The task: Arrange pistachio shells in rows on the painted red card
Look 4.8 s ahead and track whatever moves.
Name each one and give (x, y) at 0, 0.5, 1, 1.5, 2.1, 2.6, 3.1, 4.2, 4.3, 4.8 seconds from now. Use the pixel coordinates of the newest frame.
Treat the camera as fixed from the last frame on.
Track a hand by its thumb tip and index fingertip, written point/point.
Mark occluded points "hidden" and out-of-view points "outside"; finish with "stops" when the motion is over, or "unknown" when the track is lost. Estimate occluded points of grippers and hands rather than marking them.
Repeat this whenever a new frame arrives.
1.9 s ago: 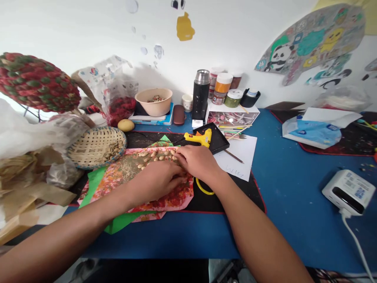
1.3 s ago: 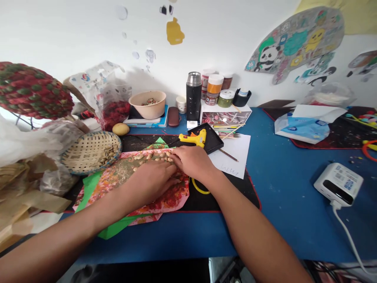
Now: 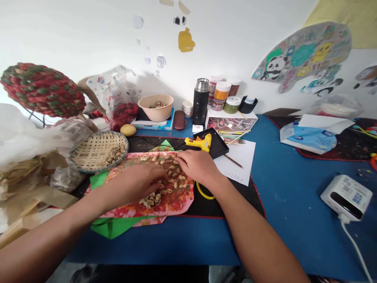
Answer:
pistachio shell: hidden (153, 177) (157, 177) (146, 172) hidden hidden hidden hidden hidden hidden
left hand: (160, 182)/(164, 184) (157, 177)/(155, 181) (156, 179)/(159, 179) (146, 172)/(149, 172) (137, 180)/(142, 178) (138, 179)/(138, 180) (138, 177)/(137, 181) (142, 166)/(140, 168) (144, 172)/(142, 174) (150, 179)/(149, 182)

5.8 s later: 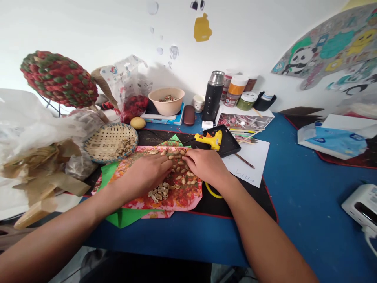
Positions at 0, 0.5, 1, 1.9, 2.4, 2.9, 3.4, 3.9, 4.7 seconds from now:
left hand: (166, 170)/(165, 173) (165, 177)/(164, 180) (168, 177)/(166, 180) (171, 187)/(170, 189) (172, 185)/(172, 188) (175, 184)/(176, 187) (163, 194)/(167, 193) (157, 178)/(158, 182) (162, 178)/(164, 181)

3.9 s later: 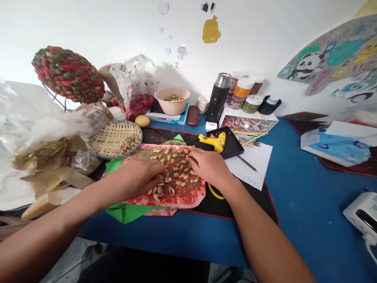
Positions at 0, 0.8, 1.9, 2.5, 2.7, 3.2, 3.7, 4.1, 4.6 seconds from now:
left hand: (160, 176)/(161, 180) (165, 177)/(167, 180) (174, 191)/(171, 195) (173, 187)/(171, 190) (166, 179)/(157, 182) (155, 183)/(156, 186) (158, 183)/(158, 188) (166, 179)/(166, 182) (164, 182)/(165, 183)

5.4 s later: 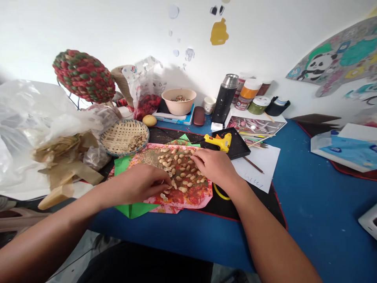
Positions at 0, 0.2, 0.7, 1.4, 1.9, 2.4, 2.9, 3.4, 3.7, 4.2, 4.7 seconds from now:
left hand: (166, 183)/(167, 189) (156, 163)/(155, 168) (153, 163)/(153, 166) (165, 168)/(164, 170) (154, 151)/(153, 154) unknown

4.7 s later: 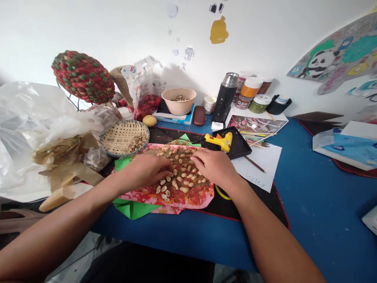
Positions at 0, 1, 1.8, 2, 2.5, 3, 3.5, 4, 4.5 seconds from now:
left hand: (169, 172)/(169, 173) (181, 160)/(181, 161) (165, 178)/(167, 181) (167, 175)/(166, 178) (166, 178)/(166, 179) (164, 175)/(166, 177) (168, 173)/(167, 174) (160, 181)/(159, 185) (162, 179)/(163, 182)

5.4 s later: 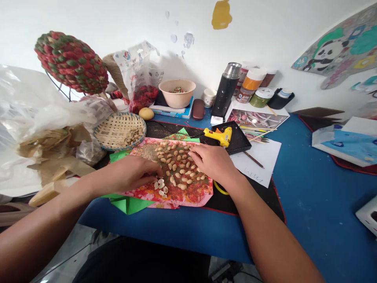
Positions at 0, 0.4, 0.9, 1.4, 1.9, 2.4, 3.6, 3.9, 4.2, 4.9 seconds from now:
pistachio shell: hidden (160, 178) (159, 168) hidden hidden hidden hidden hidden hidden hidden
left hand: (156, 178)/(160, 181) (159, 178)/(159, 183) (155, 166)/(154, 168) (156, 165)/(151, 167) (155, 169)/(153, 172) (152, 169)/(152, 173) (163, 167)/(164, 169) (160, 170)/(160, 172) (159, 180)/(159, 186) (164, 178)/(160, 182)

